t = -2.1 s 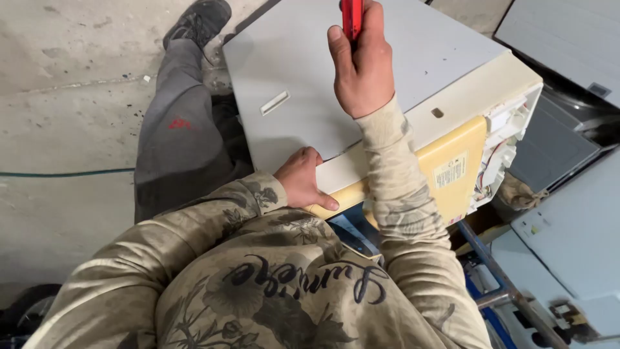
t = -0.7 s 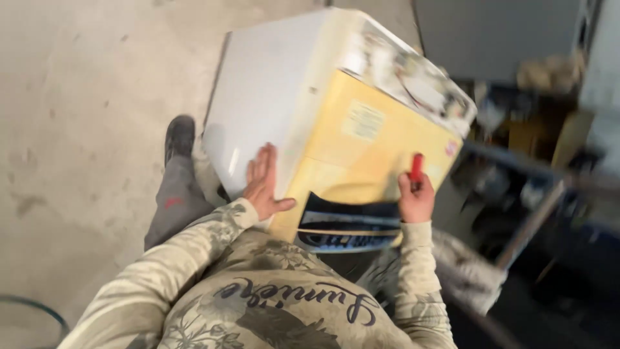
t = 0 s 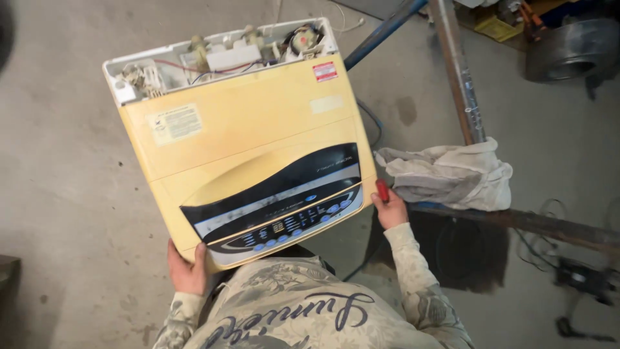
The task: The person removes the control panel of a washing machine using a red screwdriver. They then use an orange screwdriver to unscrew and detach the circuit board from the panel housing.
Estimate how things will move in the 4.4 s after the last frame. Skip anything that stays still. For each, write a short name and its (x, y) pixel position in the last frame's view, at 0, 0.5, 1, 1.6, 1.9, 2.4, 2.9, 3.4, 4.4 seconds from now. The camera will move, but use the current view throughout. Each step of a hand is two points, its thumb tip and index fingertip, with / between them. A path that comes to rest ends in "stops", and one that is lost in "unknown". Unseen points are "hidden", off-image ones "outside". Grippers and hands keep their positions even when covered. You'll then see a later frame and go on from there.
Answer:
red screwdriver: (383, 192) (379, 187) (381, 187) (381, 182) (379, 183) (383, 184) (382, 184) (387, 176) (388, 182)
white top-loading washing machine: (242, 145) (251, 149) (260, 149) (265, 146) (263, 152) (257, 160) (260, 161) stops
yellow and black washer lid: (247, 150) (253, 145) (257, 146) (265, 142) (264, 147) (257, 153) stops
left hand: (203, 245)/(173, 235) (208, 238)/(189, 238) (220, 258)/(187, 252) (216, 261)/(193, 245) (212, 261)/(195, 247) (234, 268)/(193, 242) (243, 268)/(179, 249) (226, 271)/(184, 259) (211, 267)/(176, 254)
right hand: (374, 194)/(378, 186) (371, 196)/(374, 180) (372, 193)/(374, 187) (360, 196)/(370, 181) (359, 197)/(372, 186) (356, 201)/(374, 179) (360, 200)/(373, 179) (377, 188)/(379, 182) (381, 192)/(381, 191)

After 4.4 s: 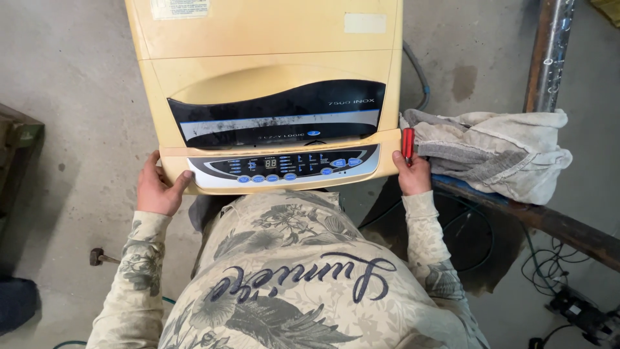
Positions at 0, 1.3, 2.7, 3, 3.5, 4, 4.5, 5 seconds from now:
red screwdriver: (408, 144) (415, 150) (430, 128) (442, 115) (455, 113) (454, 119) (447, 118) (408, 149)
yellow and black washer lid: (271, 66) outside outside hidden hidden hidden hidden hidden
yellow control panel with circuit board: (283, 167) (290, 166) (290, 145) (293, 120) (304, 106) (306, 103) (301, 120) (295, 118)
left hand: (189, 175)/(157, 152) (257, 25)/outside (173, 158)/(153, 132) (171, 120)/(159, 101) (183, 110)/(178, 82) (181, 95)/(174, 85) (179, 100)/(166, 110) (174, 94)/(166, 105)
right hand: (396, 153)/(396, 153) (398, 154)/(398, 151) (417, 136)/(421, 127) (424, 121)/(422, 121) (442, 120)/(437, 114) (444, 123)/(437, 118) (430, 113)/(428, 123) (400, 128)/(409, 134)

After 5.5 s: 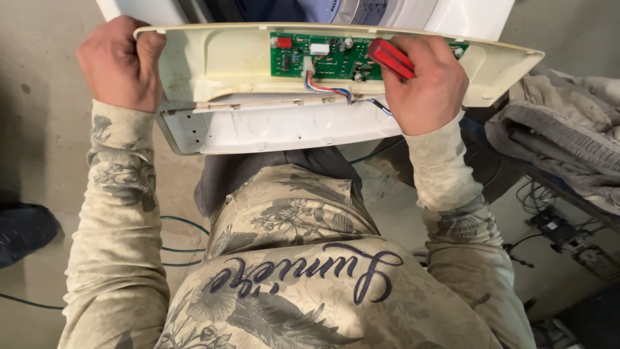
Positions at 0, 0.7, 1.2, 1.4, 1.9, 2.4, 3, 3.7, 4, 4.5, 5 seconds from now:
red screwdriver: (393, 60) (399, 56) (345, 69) (334, 60) (376, 108) (356, 183) (366, 172) (363, 178) (356, 185) (347, 194) (344, 193)
yellow control panel with circuit board: (339, 63) (343, 63) (343, 59) (341, 61) (347, 68) (346, 75) (357, 67) stops
left hand: (153, 36)/(145, 49) (174, 43)/(156, 32) (250, 27)/outside (274, 20)/outside (272, 26)/(277, 3) (323, 45)/(315, 27) (319, 10)/outside unknown
right hand: (385, 65)/(392, 46) (395, 55)/(404, 46) (344, 59)/(348, 51) (332, 55)/(338, 40) (352, 89)/(370, 81) (350, 193)/(359, 183) (355, 176)/(369, 172) (353, 181)/(366, 179) (345, 189)/(356, 191) (342, 197)/(343, 196) (343, 196)/(339, 190)

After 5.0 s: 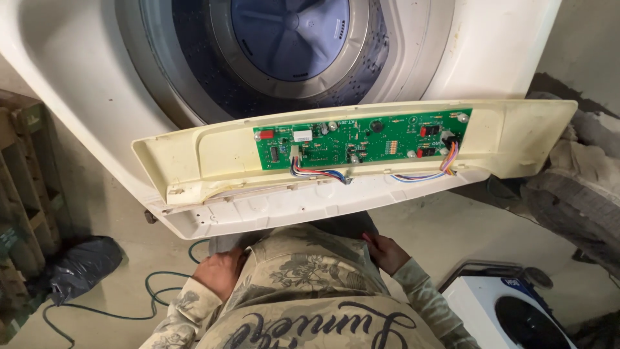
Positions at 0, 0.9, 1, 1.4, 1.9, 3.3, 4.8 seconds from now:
red screwdriver: (369, 239) (370, 245) (371, 245) (374, 242) (375, 239) (368, 239) (527, 211)
yellow control panel with circuit board: (358, 145) (358, 145) (358, 145) (358, 145) (358, 145) (343, 147) (334, 127)
left hand: (244, 260)/(240, 251) (252, 250)/(246, 257) (253, 250)/(248, 257) (257, 248)/(252, 255) (257, 250)/(250, 259) (261, 151)/(247, 151) (141, 213)/(114, 195)
right hand: (368, 244)/(364, 235) (358, 246)/(364, 245) (359, 246)/(365, 246) (363, 246)/(365, 241) (364, 245)/(370, 240) (365, 240)/(363, 236) (506, 195)/(546, 173)

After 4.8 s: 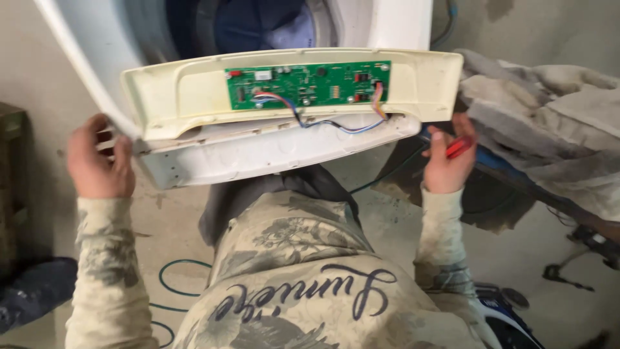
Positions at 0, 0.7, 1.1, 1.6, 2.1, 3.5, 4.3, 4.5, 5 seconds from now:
red screwdriver: (455, 148) (360, 206) (255, 217) (66, 246) outside outside outside outside outside
left hand: (125, 138)/(104, 116) (214, 237)/(231, 229) (197, 267)/(215, 259) (140, 268)/(151, 269) outside outside outside outside outside
right hand: (437, 135)/(464, 115) (349, 208)/(352, 206) (243, 223)/(247, 203) (67, 258)/(71, 244) outside outside outside outside outside

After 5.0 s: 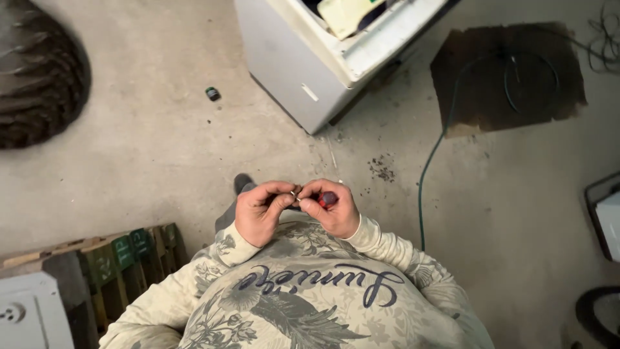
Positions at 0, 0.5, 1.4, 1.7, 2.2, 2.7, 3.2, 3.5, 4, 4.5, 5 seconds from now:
red screwdriver: (326, 200) (382, 128) (368, 51) (369, 52) (361, 67) (400, 45) (447, 37) (452, 40) (457, 37) (454, 30) (449, 26)
small metal screw: (298, 200) (327, 134) (360, 57) stops
small metal screw: (293, 194) (313, 147) (338, 88) (341, 87) (350, 80) (390, 62) (426, 45) (438, 47) (445, 44) (438, 41) (434, 39)
left hand: (288, 195)/(290, 188) (354, 126)/(359, 117) (333, 86)/(336, 83) (337, 85)/(340, 83) (347, 82)/(351, 78) (375, 69)/(371, 69) (391, 51)/(383, 49) (361, 53)/(357, 53) (405, 37)/(402, 23) (404, 35)/(401, 23) (401, 35)/(394, 24)
right hand: (305, 202)/(303, 196) (361, 129)/(366, 123) (363, 57)/(366, 54) (364, 58)/(367, 55) (364, 64)/(365, 62) (386, 53)/(380, 39) (433, 47)/(429, 39) (443, 48)/(439, 43) (449, 45)/(446, 40) (443, 40)/(440, 36) (439, 37)/(436, 33)

